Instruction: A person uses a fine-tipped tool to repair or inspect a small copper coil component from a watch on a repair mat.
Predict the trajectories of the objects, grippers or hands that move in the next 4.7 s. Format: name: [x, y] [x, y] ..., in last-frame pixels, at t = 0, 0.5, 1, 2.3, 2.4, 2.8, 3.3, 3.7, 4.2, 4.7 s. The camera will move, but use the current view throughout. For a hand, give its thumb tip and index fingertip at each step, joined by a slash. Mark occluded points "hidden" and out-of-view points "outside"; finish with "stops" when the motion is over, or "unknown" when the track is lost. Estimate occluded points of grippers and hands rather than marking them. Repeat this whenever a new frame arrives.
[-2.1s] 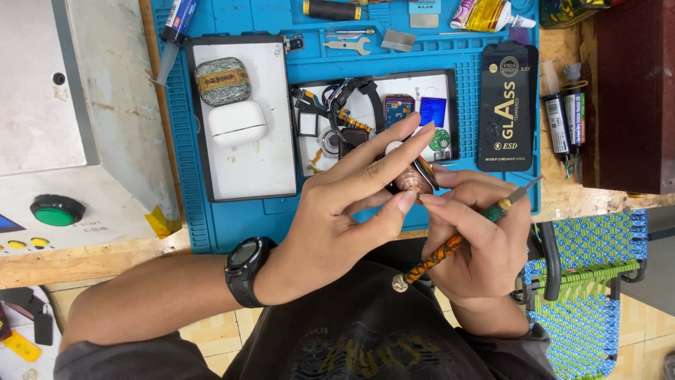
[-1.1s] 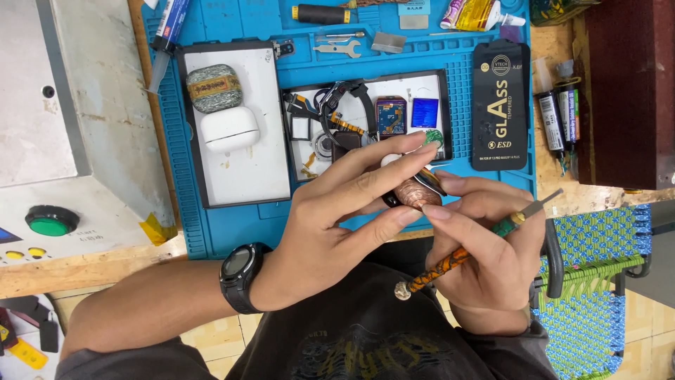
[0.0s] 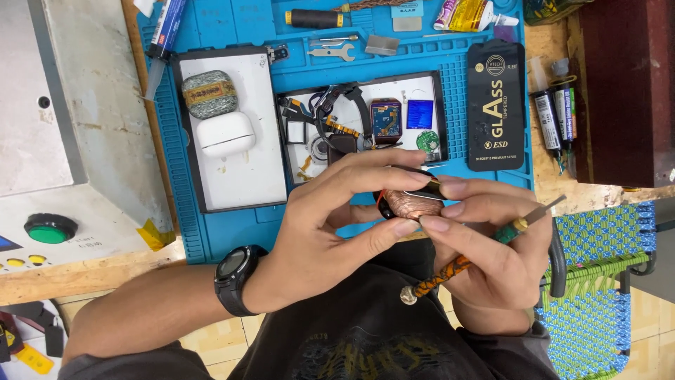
small black device with copper coil: [409, 197] [407, 205] [405, 205] [399, 190] [400, 190] [404, 196] [400, 194] [398, 194] [396, 189] [388, 181]
fine-tipped tool with orange and black handle: [484, 249] [479, 260] [481, 255] [462, 233] [461, 234] [470, 237] [470, 235] [466, 235] [459, 233] [441, 221]
left hand: [409, 224]/[418, 180] [404, 226]/[418, 191] [401, 222]/[412, 192] [393, 213]/[399, 186] [392, 211]/[399, 186] [393, 217]/[405, 191] [390, 215]/[398, 190] [392, 215]/[399, 188] [388, 210]/[393, 184] [382, 194]/[388, 173]
right hand: [429, 217]/[430, 219] [422, 233]/[427, 231] [418, 239]/[422, 228] [420, 214]/[421, 205] [419, 214]/[424, 205] [422, 217]/[426, 213] [420, 220]/[424, 213] [416, 218]/[419, 213] [413, 214]/[420, 206] [397, 192]/[409, 184]

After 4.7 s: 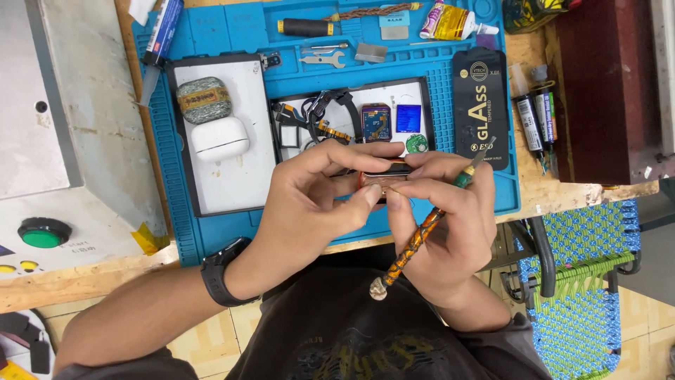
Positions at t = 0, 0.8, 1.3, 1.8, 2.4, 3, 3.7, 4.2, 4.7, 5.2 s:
small black device with copper coil: [384, 179] [397, 193] [399, 191] [422, 201] [422, 206] [414, 205] [415, 202] [425, 201] stops
fine-tipped tool with orange and black handle: [435, 216] [556, 140] [539, 134] [564, 149] [523, 275] [519, 276] [518, 276] [599, 204] [530, 136] [530, 134]
left hand: [378, 192]/[384, 171] [391, 194]/[398, 177] [395, 193]/[403, 178] [411, 209]/[426, 185] [409, 214]/[429, 180] [408, 213]/[426, 181] [409, 209]/[428, 178] stops
right hand: [392, 189]/[404, 182] [528, 101]/[514, 103] [513, 98]/[501, 103] [543, 128]/[527, 113] [478, 278]/[471, 245] [462, 267]/[454, 238] [455, 266]/[447, 233] [561, 166]/[556, 150] [496, 109]/[499, 96] [496, 107]/[496, 97]

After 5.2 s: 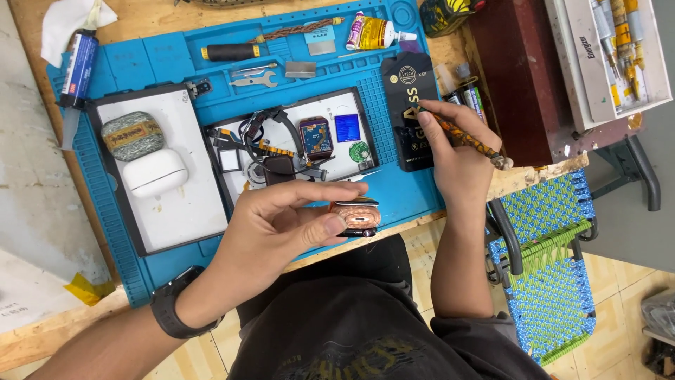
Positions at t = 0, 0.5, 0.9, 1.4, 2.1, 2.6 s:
fine-tipped tool with orange and black handle: [458, 135] [506, 265] [448, 281] [443, 282] [442, 280] [456, 277]
right hand: [423, 113]/[423, 104] [461, 253]/[460, 235] [405, 280]/[399, 250] [391, 273]/[389, 247] [391, 273]/[388, 245] [405, 281]/[399, 240]

